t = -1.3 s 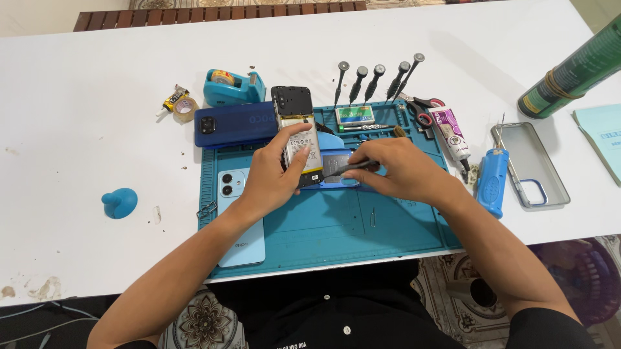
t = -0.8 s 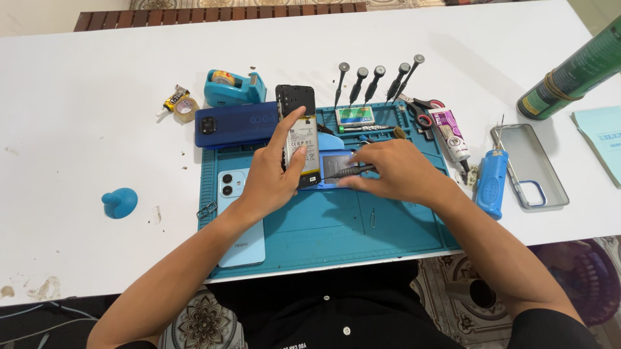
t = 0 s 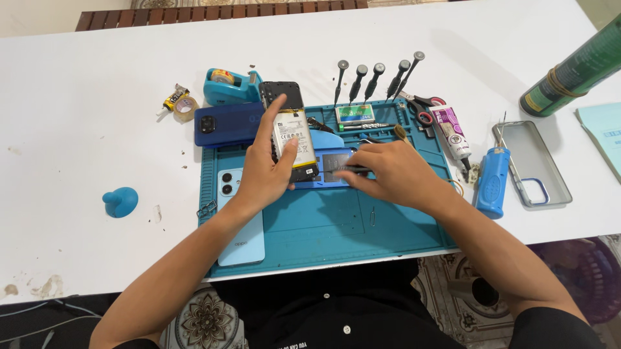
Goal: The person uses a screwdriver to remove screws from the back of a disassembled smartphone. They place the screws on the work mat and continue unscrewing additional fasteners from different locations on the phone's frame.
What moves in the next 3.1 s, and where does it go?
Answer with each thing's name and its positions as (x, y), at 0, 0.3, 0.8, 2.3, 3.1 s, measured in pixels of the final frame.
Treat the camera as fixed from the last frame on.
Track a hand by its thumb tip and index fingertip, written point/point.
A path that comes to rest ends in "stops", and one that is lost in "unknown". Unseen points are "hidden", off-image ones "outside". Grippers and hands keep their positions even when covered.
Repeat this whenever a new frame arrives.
black precision screwdriver: (352, 170) (353, 168) (352, 168) (376, 140) (399, 115)
left hand: (294, 141)/(280, 96) (294, 140)/(256, 89) (297, 141)/(257, 99) (281, 121)/(292, 126) (303, 154)/(286, 123)
right hand: (342, 177)/(347, 167) (344, 178)/(345, 166) (347, 183)/(345, 165) (361, 141)/(369, 127) (381, 127)/(399, 94)

